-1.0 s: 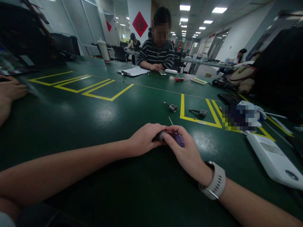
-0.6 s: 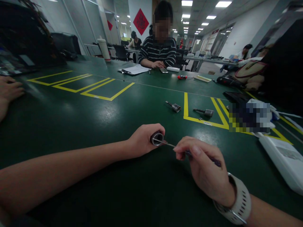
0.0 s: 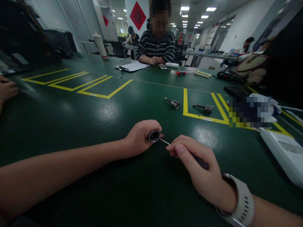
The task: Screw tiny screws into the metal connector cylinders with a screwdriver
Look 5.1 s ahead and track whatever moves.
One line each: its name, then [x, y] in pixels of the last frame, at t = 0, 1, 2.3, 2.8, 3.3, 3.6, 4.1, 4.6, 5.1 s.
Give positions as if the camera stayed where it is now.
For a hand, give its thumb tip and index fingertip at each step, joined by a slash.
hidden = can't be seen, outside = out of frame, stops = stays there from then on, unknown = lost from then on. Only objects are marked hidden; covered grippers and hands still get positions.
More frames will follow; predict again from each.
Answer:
purple-handled screwdriver: [186, 153] [182, 147] [182, 147] [180, 145] [181, 144] [180, 143] [180, 143] [185, 147] [178, 142]
left hand: [163, 136]/[156, 138] [162, 134]/[157, 137] [163, 135]/[157, 138] [162, 136]/[157, 140] [162, 137]/[157, 139] [155, 134]/[155, 136] [152, 133]/[154, 135] [153, 133]/[155, 134] [154, 133]/[154, 138]
right hand: [177, 146]/[166, 153] [180, 141]/[172, 146] [182, 141]/[174, 147] [181, 139]/[175, 145] [181, 137]/[176, 144] [178, 136]/[173, 141] [178, 137]/[171, 142] [176, 141]/[168, 147] [178, 135]/[172, 141]

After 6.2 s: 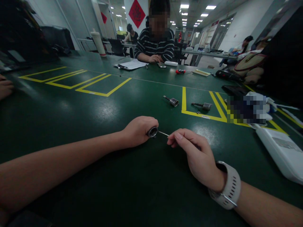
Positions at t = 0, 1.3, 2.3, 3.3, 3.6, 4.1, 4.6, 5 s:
purple-handled screwdriver: [177, 139] [177, 135] [178, 136] [181, 137] [177, 139] [179, 142] [175, 134] [176, 133]
right hand: [174, 134]/[167, 141] [178, 128]/[171, 135] [176, 128]/[171, 135] [178, 131]/[171, 137] [169, 137]/[162, 140] [171, 136]/[166, 143] [176, 128]/[168, 134] [175, 126]/[169, 133]

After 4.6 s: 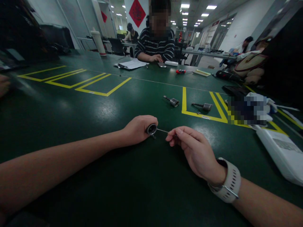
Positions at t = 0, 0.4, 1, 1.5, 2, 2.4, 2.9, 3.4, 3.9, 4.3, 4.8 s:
metal connector cylinder: [151, 129] [152, 130] [152, 130] [151, 128] [151, 128] [151, 129] [150, 127] [148, 121] [146, 115] [143, 115] [164, 142]
purple-handled screwdriver: [175, 134] [176, 133] [180, 136] [179, 133] [179, 133] [182, 136] [178, 131] [183, 128] [167, 135] [153, 155] [209, 195]
left hand: [152, 129]/[152, 132] [151, 130]/[153, 132] [151, 131]/[153, 132] [152, 130]/[153, 131] [153, 130]/[154, 132] [151, 129]/[153, 131] [152, 129]/[153, 131] [152, 123]/[150, 123] [157, 114]/[150, 116] [148, 111]/[148, 116] [174, 138]/[173, 145]
right hand: [176, 129]/[169, 135] [175, 127]/[169, 134] [170, 130]/[166, 140] [177, 124]/[172, 132] [176, 125]/[172, 130] [173, 130]/[167, 138] [175, 123]/[170, 129] [182, 121]/[179, 127] [160, 137]/[156, 133] [145, 164]/[140, 157] [205, 194]/[190, 200]

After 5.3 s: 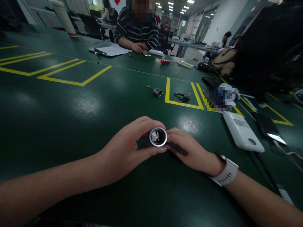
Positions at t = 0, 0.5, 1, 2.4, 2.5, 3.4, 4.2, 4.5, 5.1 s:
metal connector cylinder: [158, 136] [151, 134] [150, 132] [149, 137] [148, 132] [149, 124] [152, 136] [150, 138] [150, 126]
purple-handled screwdriver: [172, 145] [192, 135] [185, 167] [181, 176] [199, 154] [180, 169] [180, 175] [178, 179] [190, 134]
tiny metal nut: [160, 151] [160, 151] [160, 151] [160, 151] [160, 151] [159, 143] hidden hidden hidden
tiny metal nut: [138, 125] [138, 125] [138, 125] [138, 125] [138, 125] [138, 125] [138, 125] [138, 125] [162, 142]
tiny metal nut: [134, 124] [134, 124] [162, 141] hidden hidden hidden hidden hidden hidden
left hand: [165, 148]/[167, 135] [156, 145]/[160, 127] [153, 138]/[157, 124] [153, 137]/[157, 130] [152, 135]/[154, 124] [152, 128]/[153, 115] [156, 139]/[160, 129] [156, 137]/[160, 131] [156, 133]/[154, 117]
right hand: [168, 147]/[158, 146] [181, 132]/[180, 144] [173, 160]/[170, 165] [167, 171]/[160, 169] [185, 149]/[175, 152] [170, 166]/[166, 169] [167, 167]/[161, 164] [165, 172]/[159, 168] [186, 129]/[182, 137]

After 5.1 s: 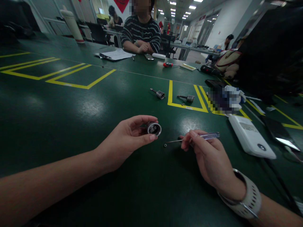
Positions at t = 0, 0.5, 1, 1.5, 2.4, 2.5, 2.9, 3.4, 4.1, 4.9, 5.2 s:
metal connector cylinder: [153, 129] [153, 126] [156, 133] [157, 140] [155, 140] [155, 140] [155, 140] [154, 137] [155, 135] [143, 116] [143, 119]
purple-handled screwdriver: [195, 138] [196, 153] [201, 188] [188, 183] [184, 188] [183, 188] [183, 188] [180, 183] [189, 177] [173, 128] [168, 130]
left hand: [160, 137]/[158, 120] [157, 126]/[156, 117] [160, 136]/[161, 127] [161, 142]/[164, 134] [157, 139]/[165, 130] [157, 139]/[165, 131] [157, 138]/[164, 132] [157, 138]/[162, 128] [158, 146]/[163, 128] [151, 119]/[145, 120] [151, 119]/[145, 121]
right hand: [191, 133]/[187, 142] [184, 149]/[183, 159] [186, 179]/[178, 178] [172, 175]/[166, 171] [168, 177]/[165, 174] [168, 177]/[165, 174] [168, 174]/[164, 173] [168, 171]/[162, 167] [175, 170]/[165, 166] [163, 128]/[162, 125] [158, 130]/[156, 129]

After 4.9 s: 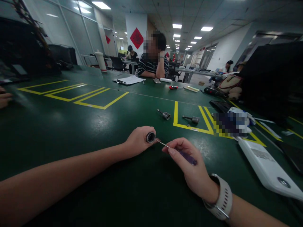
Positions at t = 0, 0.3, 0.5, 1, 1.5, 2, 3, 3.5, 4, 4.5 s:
metal connector cylinder: [151, 137] [151, 140] [151, 142] [151, 141] [151, 142] [152, 145] [151, 144] [151, 144] [151, 144] [151, 146]
purple-handled screwdriver: [179, 153] [174, 154] [176, 154] [176, 154] [175, 149] [178, 152] [173, 154] [177, 158] [175, 147] [175, 148]
left hand: [158, 141]/[152, 140] [158, 141]/[152, 142] [158, 141]/[152, 144] [157, 140]/[153, 143] [160, 144]/[154, 146] [159, 145]/[154, 148] [156, 143]/[153, 145] [153, 145]/[153, 146] stops
right hand: [169, 152]/[168, 148] [165, 154]/[163, 152] [166, 152]/[164, 153] [166, 151]/[164, 152] [171, 144]/[170, 148] [170, 147]/[168, 151] [164, 152]/[161, 153] [167, 152]/[164, 157] [173, 142]/[171, 147] [172, 143]/[171, 149]

